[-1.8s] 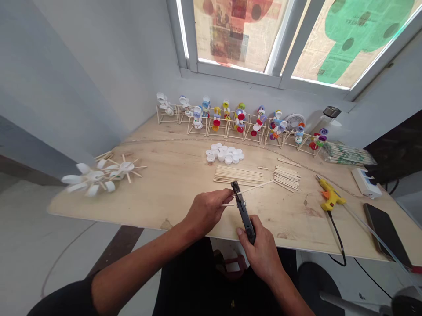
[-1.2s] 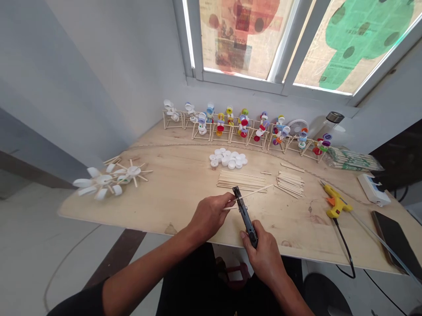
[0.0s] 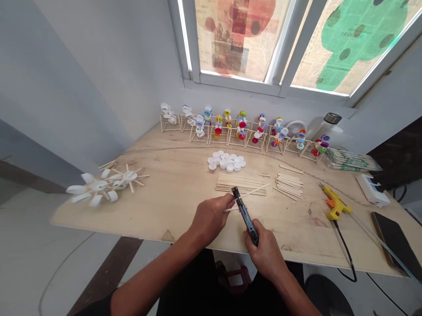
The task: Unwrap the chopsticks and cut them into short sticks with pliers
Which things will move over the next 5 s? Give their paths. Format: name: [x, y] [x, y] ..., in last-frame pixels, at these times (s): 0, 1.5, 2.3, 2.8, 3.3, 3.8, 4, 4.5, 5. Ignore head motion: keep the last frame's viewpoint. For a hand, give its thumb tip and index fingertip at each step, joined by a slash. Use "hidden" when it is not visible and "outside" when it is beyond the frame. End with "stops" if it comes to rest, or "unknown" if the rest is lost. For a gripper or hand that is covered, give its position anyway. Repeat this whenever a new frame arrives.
black pliers: [245, 215] [293, 206] [320, 218] [316, 216] [315, 215] [308, 215] [303, 212] [295, 215] [297, 217]
short wooden stick: [231, 210] [238, 210] hidden hidden hidden [268, 216] [274, 241] [274, 262] [232, 216]
wooden chopstick: [251, 192] [279, 204] [290, 199] hidden hidden hidden hidden hidden hidden
left hand: [231, 204]/[232, 207] [239, 206]/[240, 208] [282, 199]/[282, 199] [271, 187]/[274, 185] [278, 191]/[281, 192] [276, 219]/[279, 222] [282, 249]/[287, 255] [272, 264]/[279, 257] [231, 211]/[235, 210]
right hand: [248, 233]/[250, 237] [282, 220]/[282, 222] [303, 229]/[301, 229] [302, 225]/[299, 223] [302, 222]/[297, 219] [299, 219]/[291, 214] [293, 216]/[285, 213] [277, 222]/[274, 216] [279, 225]/[277, 221]

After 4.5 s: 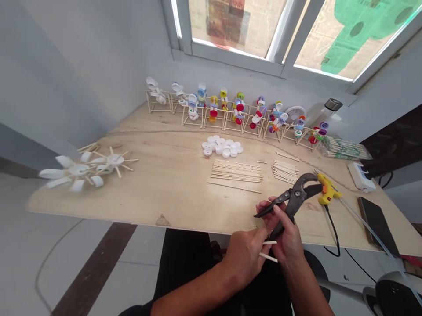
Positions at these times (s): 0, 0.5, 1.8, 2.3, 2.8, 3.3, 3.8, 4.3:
black pliers: [293, 200] [294, 202] [279, 194] [278, 193] [277, 195] [276, 194] stops
short wooden stick: [269, 243] [229, 200] [231, 226] [236, 224] [239, 214] [237, 223] [239, 213] [241, 212]
wooden chopstick: [234, 187] [235, 188] [250, 222] [249, 219] [250, 212] [247, 218] [249, 214] [251, 212]
left hand: [268, 245]/[275, 238] [228, 196]/[231, 195] [251, 213]/[258, 228] [254, 214]/[261, 232] [255, 216]/[253, 232] [256, 218]/[255, 237] [252, 218]/[250, 236] [253, 217]/[253, 230]
right hand: [275, 206]/[272, 201] [276, 209]/[274, 206] [258, 204]/[260, 200] [256, 203]/[257, 200] [256, 206]/[257, 200] [254, 208]/[257, 200] [257, 204]/[260, 199] [258, 204]/[260, 200]

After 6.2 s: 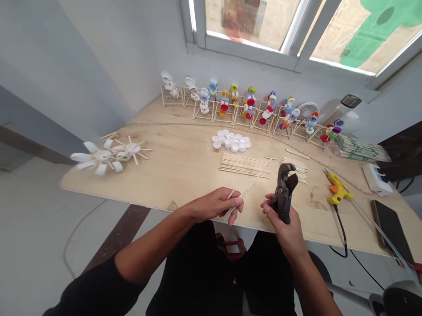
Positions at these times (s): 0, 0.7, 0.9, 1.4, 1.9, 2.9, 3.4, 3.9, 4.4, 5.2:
black pliers: [284, 193] [264, 204] [263, 204] [263, 201] [263, 199] stops
short wooden stick: [230, 196] [234, 192] [241, 190] [242, 188] [242, 184] [243, 181] stops
wooden chopstick: [247, 190] [259, 183] [260, 183] [262, 183] [262, 182] [260, 180] stops
left hand: [245, 202]/[243, 216] [245, 198]/[238, 213] [245, 196]/[239, 208] [242, 195]/[237, 207] [242, 193]/[238, 204] [242, 190]/[237, 199] stops
right hand: [265, 206]/[267, 199] [257, 218]/[255, 211] [256, 218]/[253, 211] [256, 216]/[253, 210] [255, 214]/[252, 209] [254, 212]/[255, 215] stops

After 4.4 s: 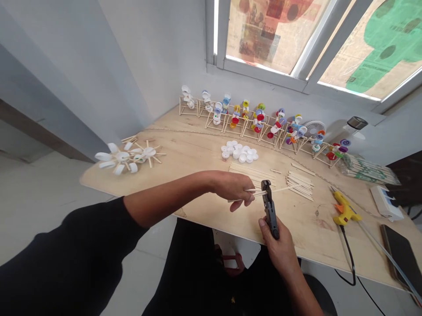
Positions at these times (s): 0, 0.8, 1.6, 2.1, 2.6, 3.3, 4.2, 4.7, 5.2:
black pliers: [270, 209] [268, 208] [269, 210] [268, 210] [266, 208] [265, 207] [265, 204] [280, 206] [308, 229]
short wooden stick: [253, 190] [250, 190] [250, 188] [249, 188] [249, 188] [253, 201] [258, 203] [254, 203] [279, 210]
wooden chopstick: [268, 191] [266, 192] [264, 194] [264, 194] [264, 192] [271, 190] [274, 188] [267, 209] [281, 203]
left hand: [252, 201]/[247, 208] [252, 199]/[245, 206] [254, 204]/[246, 209] [253, 204]/[245, 209] [253, 200]/[245, 206] [244, 196]/[250, 197] [250, 194]/[251, 195] [254, 198]/[251, 199] [271, 204]/[271, 204]
right hand: [260, 221]/[261, 227] [259, 220]/[260, 228] [260, 224]/[261, 231] [259, 224]/[260, 231] [258, 219]/[259, 228] [258, 216]/[259, 226] [259, 214]/[259, 225] [269, 214]/[266, 224] [295, 231]/[287, 239]

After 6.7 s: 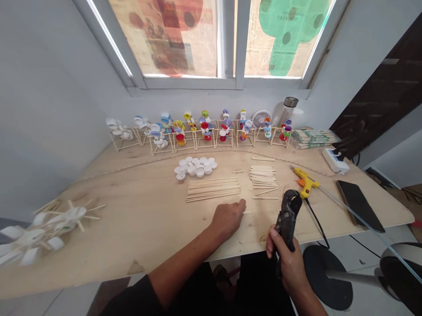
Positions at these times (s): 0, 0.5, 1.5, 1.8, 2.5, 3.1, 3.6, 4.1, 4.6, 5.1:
black pliers: [286, 223] [289, 226] [284, 229] [283, 230] [283, 234] [282, 239] [283, 240] [282, 239] [279, 232] [223, 215]
short wooden stick: [246, 213] [268, 204] [213, 213] hidden hidden hidden hidden [182, 220] [179, 222] [199, 227]
wooden chopstick: [213, 198] [213, 198] [218, 204] [215, 210] [213, 213] [199, 206] [187, 197] [191, 199] [181, 203] [209, 204]
left hand: [241, 210]/[240, 211] [266, 198]/[266, 198] [209, 210]/[208, 210] [207, 218]/[206, 217] [197, 224]/[204, 221] [193, 222]/[201, 208] [183, 212]/[187, 208] [186, 221]/[190, 212] [184, 224]/[189, 224] [202, 230]/[209, 213]
right hand: [271, 230]/[269, 239] [273, 231]/[273, 241] [268, 236]/[268, 239] [268, 238]/[268, 240] [266, 243]/[268, 243] [265, 247]/[267, 246] [265, 248]/[266, 253] [265, 243]/[265, 249] [262, 239]/[261, 242] [208, 232]/[211, 225]

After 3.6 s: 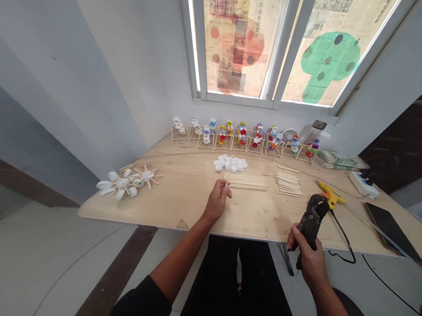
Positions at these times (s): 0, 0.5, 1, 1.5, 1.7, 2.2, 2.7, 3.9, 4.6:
black pliers: [310, 224] [308, 226] [306, 219] [258, 195] [254, 196] [253, 193] [256, 193] [273, 165] [258, 172]
short wooden stick: hidden [227, 191] [225, 192] [238, 200] [241, 200] hidden hidden [251, 178] hidden
wooden chopstick: [228, 179] [233, 179] [226, 180] [244, 186] [245, 194] [247, 197] [249, 198] [256, 172] [249, 177]
left hand: [227, 187]/[229, 186] [230, 193]/[233, 188] [229, 194]/[231, 196] [242, 201]/[245, 194] [243, 204]/[243, 190] [244, 207]/[247, 193] [246, 208]/[250, 194] [251, 178]/[257, 180] [249, 184]/[248, 188]
right hand: [294, 227]/[292, 235] [292, 226]/[290, 235] [290, 221]/[287, 228] [248, 203]/[247, 202] [243, 205]/[243, 202] [244, 202]/[243, 203] [247, 201]/[247, 205] [258, 171]/[259, 175] [250, 179]/[251, 181]

